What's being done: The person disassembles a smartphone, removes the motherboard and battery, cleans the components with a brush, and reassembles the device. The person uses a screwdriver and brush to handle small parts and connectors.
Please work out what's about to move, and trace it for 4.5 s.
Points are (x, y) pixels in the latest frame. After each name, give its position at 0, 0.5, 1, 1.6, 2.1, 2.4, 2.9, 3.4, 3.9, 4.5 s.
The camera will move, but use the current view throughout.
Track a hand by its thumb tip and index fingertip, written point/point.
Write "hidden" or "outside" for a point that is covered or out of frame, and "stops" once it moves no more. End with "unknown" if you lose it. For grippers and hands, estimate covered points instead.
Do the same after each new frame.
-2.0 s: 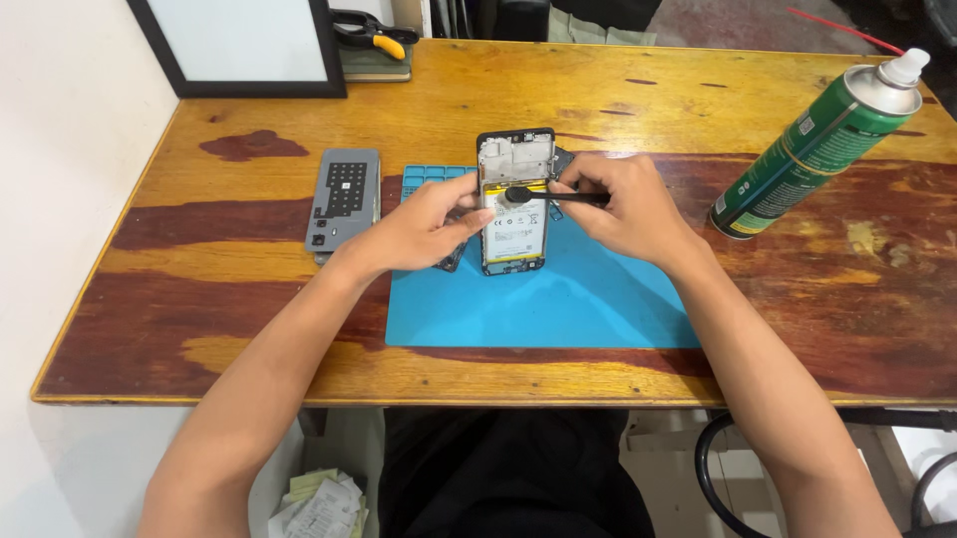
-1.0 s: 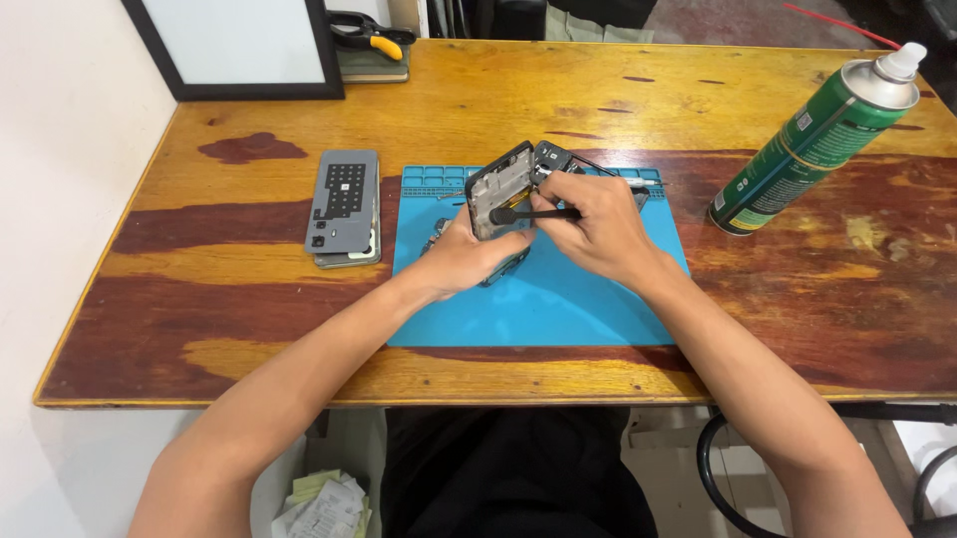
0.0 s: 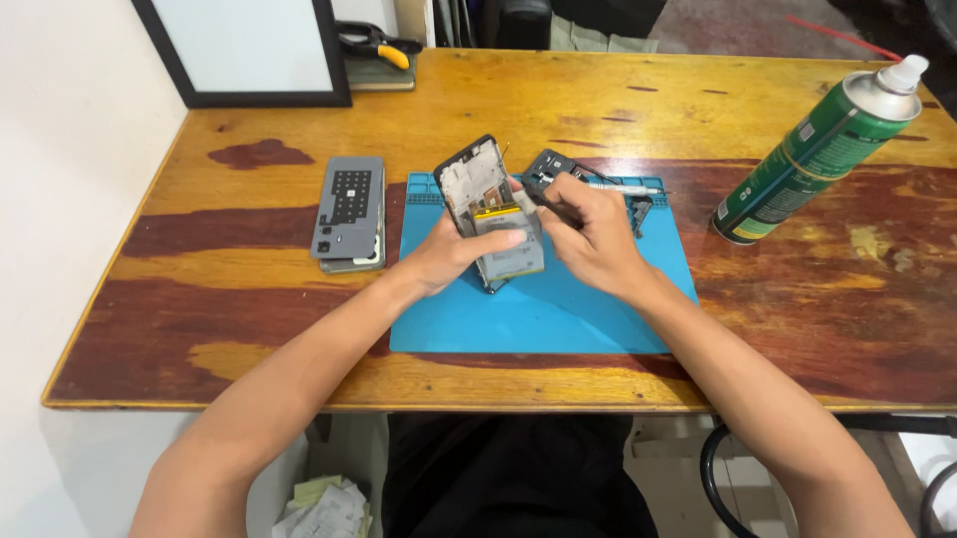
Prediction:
opened smartphone chassis: (484, 212) (461, 205) (476, 217) (487, 252) (500, 293) stops
white battery with yellow edges: (508, 244) (529, 227) (617, 196) (593, 226) (585, 218) (562, 233) (536, 222) (498, 195) (492, 189) (433, 180)
black toothbrush: (561, 209) (588, 227) (674, 141) (606, 167) (620, 150) (591, 164) (583, 159) (564, 176) (547, 188) (552, 201)
left hand: (515, 239)/(517, 190) (449, 165)/(487, 168) (431, 158)/(507, 175) (492, 190)/(508, 208) (521, 255)/(523, 244) (508, 261)/(522, 244) (527, 246)/(531, 229) (487, 188)/(503, 187) (474, 178)/(493, 185) (443, 167)/(474, 174)
right hand: (544, 210)/(560, 220) (571, 189)/(576, 206) (652, 124)/(648, 147) (582, 160)/(586, 193) (597, 139)/(596, 188) (560, 164)/(565, 203) (553, 166)/(548, 201) (570, 164)/(578, 201) (537, 194)/(561, 215) (541, 203)/(569, 217)

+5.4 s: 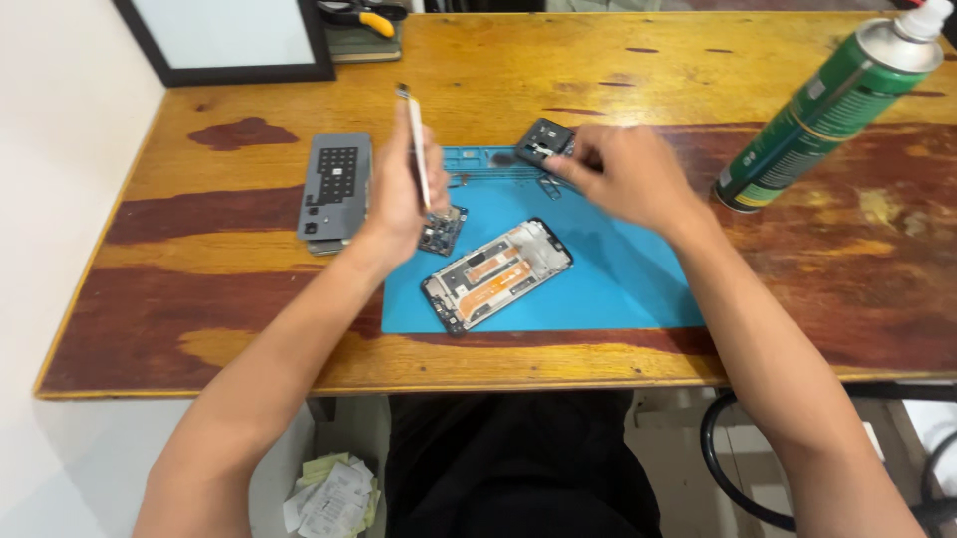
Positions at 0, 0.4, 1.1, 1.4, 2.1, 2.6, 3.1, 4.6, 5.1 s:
white battery with yellow edges: (419, 152) (385, 133) (456, 160) (458, 165) (466, 175) (450, 170) (462, 161) (444, 178) (441, 174)
black toothbrush: (559, 161) (627, 133) (525, 178) (524, 186) (511, 200) (525, 157) (524, 186) (516, 169) (514, 176)
left hand: (397, 108)/(425, 152) (411, 107)/(410, 125) (418, 122)/(500, 127) (388, 122)/(505, 130) (407, 127)/(515, 145) (454, 156)/(478, 135) (493, 185)/(448, 142) (397, 116)/(479, 143) (390, 110)/(477, 139)
right hand: (553, 167)/(586, 170) (618, 129)/(644, 136) (531, 178)/(551, 171) (531, 192)/(559, 184) (513, 207)/(545, 200) (530, 169)/(560, 180) (520, 195)/(552, 191) (519, 179)/(561, 194) (518, 184)/(559, 198)

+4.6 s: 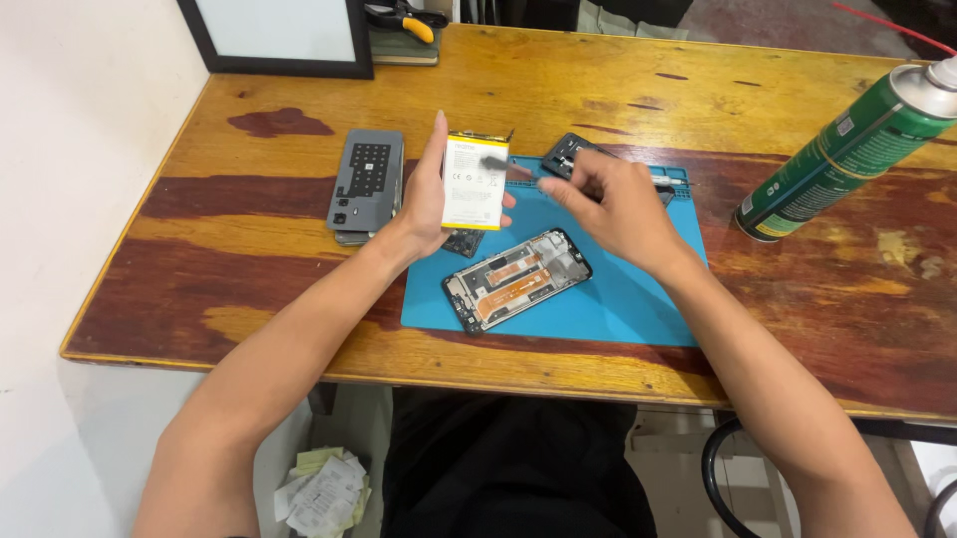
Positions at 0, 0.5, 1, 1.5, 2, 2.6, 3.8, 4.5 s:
white battery with yellow edges: (474, 181) (472, 177) (481, 183) (460, 169) (474, 177) (476, 174) (504, 193) (497, 186)
black toothbrush: (546, 178) (543, 185) (525, 199) (541, 191) (543, 197) (538, 220) (554, 190) (547, 198)
left hand: (436, 118)/(511, 150) (431, 112)/(509, 146) (442, 122)/(513, 161) (434, 109)/(483, 135) (460, 118)/(479, 164) (463, 114)/(478, 159) (467, 119)/(545, 161) (440, 117)/(525, 150)
right hand: (548, 188)/(587, 206) (546, 193)/(585, 209) (526, 204)/(565, 217) (537, 195)/(576, 210) (539, 201)/(584, 212) (533, 223)/(578, 227) (553, 199)/(589, 210) (541, 204)/(579, 209)

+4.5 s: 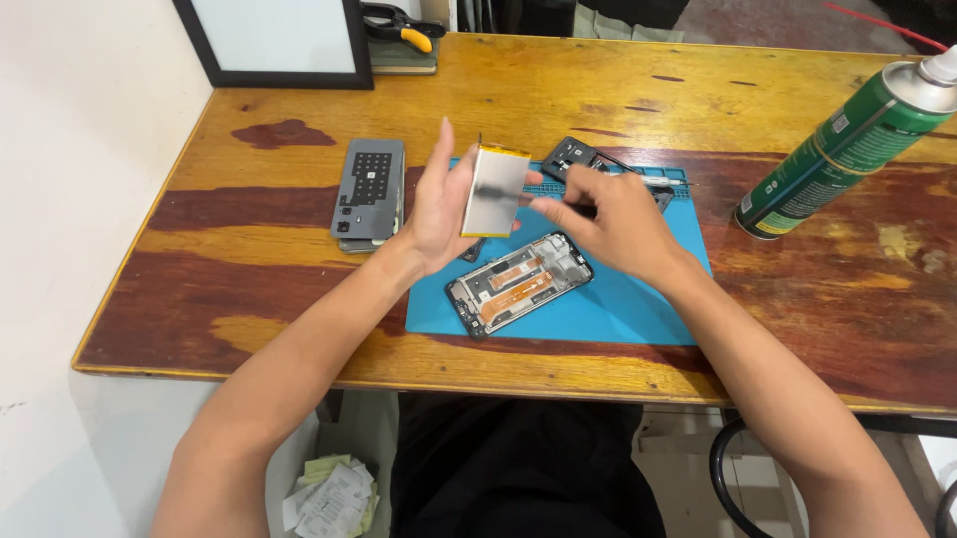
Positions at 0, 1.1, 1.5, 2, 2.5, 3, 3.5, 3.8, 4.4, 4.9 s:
white battery with yellow edges: (495, 191) (485, 194) (481, 197) (487, 202) (476, 205) (460, 185) (435, 206) (424, 204) (439, 206) (448, 223)
black toothbrush: (544, 202) (542, 219) (548, 216) (546, 218) (551, 186) (581, 182) (574, 206) (583, 213) stops
phone motherboard: (471, 250) (471, 250) (471, 250) (471, 250) (471, 250) (471, 250) (471, 250) (471, 250) (481, 227) (557, 163)
left hand: (437, 125)/(521, 156) (497, 151)/(499, 151) (464, 137)/(499, 152) (483, 140)/(521, 170) (464, 139)/(510, 174) (480, 134)/(483, 131) (461, 218)/(428, 188) (459, 197)/(409, 165) (467, 202)/(427, 191) (475, 221)/(432, 192)
right hand: (538, 208)/(577, 212) (532, 228)/(576, 224) (535, 227)/(580, 226) (535, 228)/(582, 229) (544, 195)/(590, 201) (573, 186)/(604, 192) (573, 217)/(590, 214) (512, 245)/(521, 213) (487, 250)/(516, 201) (576, 165)/(584, 165)

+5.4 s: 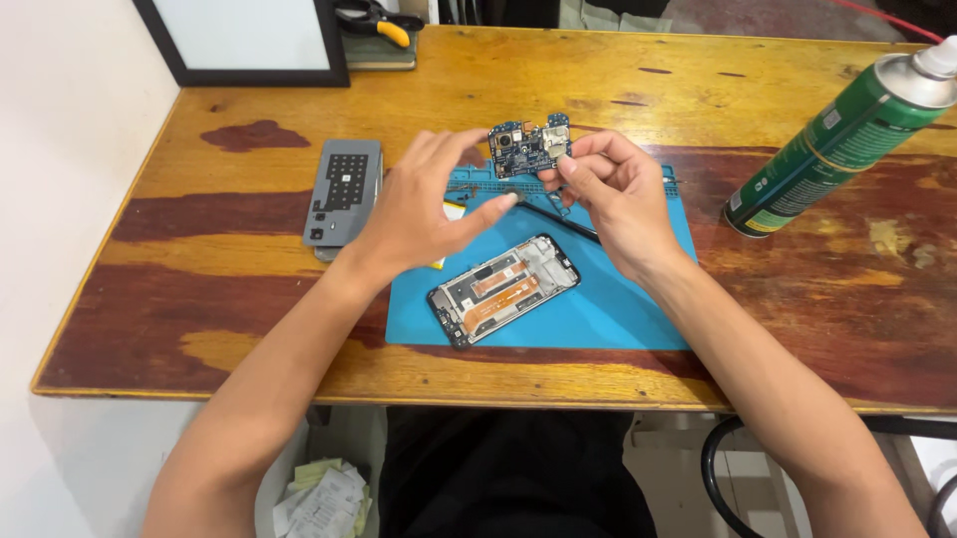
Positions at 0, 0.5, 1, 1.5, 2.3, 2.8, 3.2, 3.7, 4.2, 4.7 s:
phone motherboard: (529, 148) (521, 155) (494, 180) (496, 188) (448, 155) (465, 157) (472, 161) (485, 168) (496, 178) (500, 183)
silver precision screwdriver: (641, 192) (641, 192) (641, 192) (641, 192) (641, 192) (618, 169) (609, 160) hidden hidden hidden
left hand: (507, 202)/(482, 141) (504, 170)/(502, 174) (514, 184)/(506, 174) (516, 192)/(511, 193) (482, 161)/(473, 172) (484, 160)/(475, 183) (473, 147)/(477, 184) (499, 181)/(497, 188) (512, 194)/(508, 196) (515, 200)/(513, 197)
right hand: (568, 162)/(570, 155) (562, 168)/(561, 164) (540, 189)/(537, 185) (539, 186)/(535, 187) (611, 188)/(598, 174) (621, 197)/(620, 181) (618, 147)/(626, 144) (547, 194)/(539, 180) (549, 183)/(545, 170) (549, 186)/(549, 185)

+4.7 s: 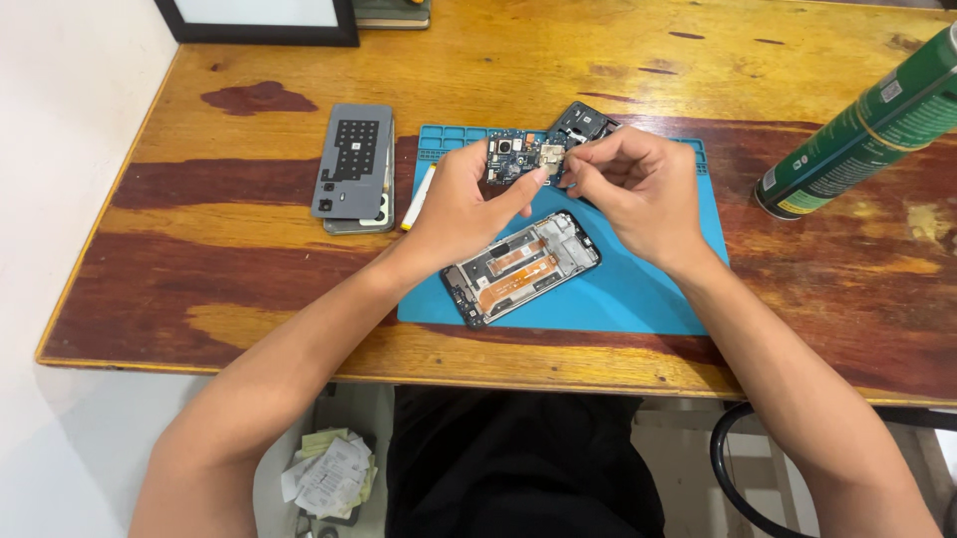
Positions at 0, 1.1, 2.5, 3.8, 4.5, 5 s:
left hand: (542, 178)/(539, 175) (543, 176)/(545, 180) (544, 177)/(547, 180) (548, 175)/(539, 197) (545, 174)/(546, 185) (533, 155)/(540, 171)
right hand: (578, 164)/(577, 162) (566, 180)/(572, 172) (567, 176)/(569, 162) (570, 179)/(581, 172) (573, 174)/(572, 164) (575, 163)/(572, 148)

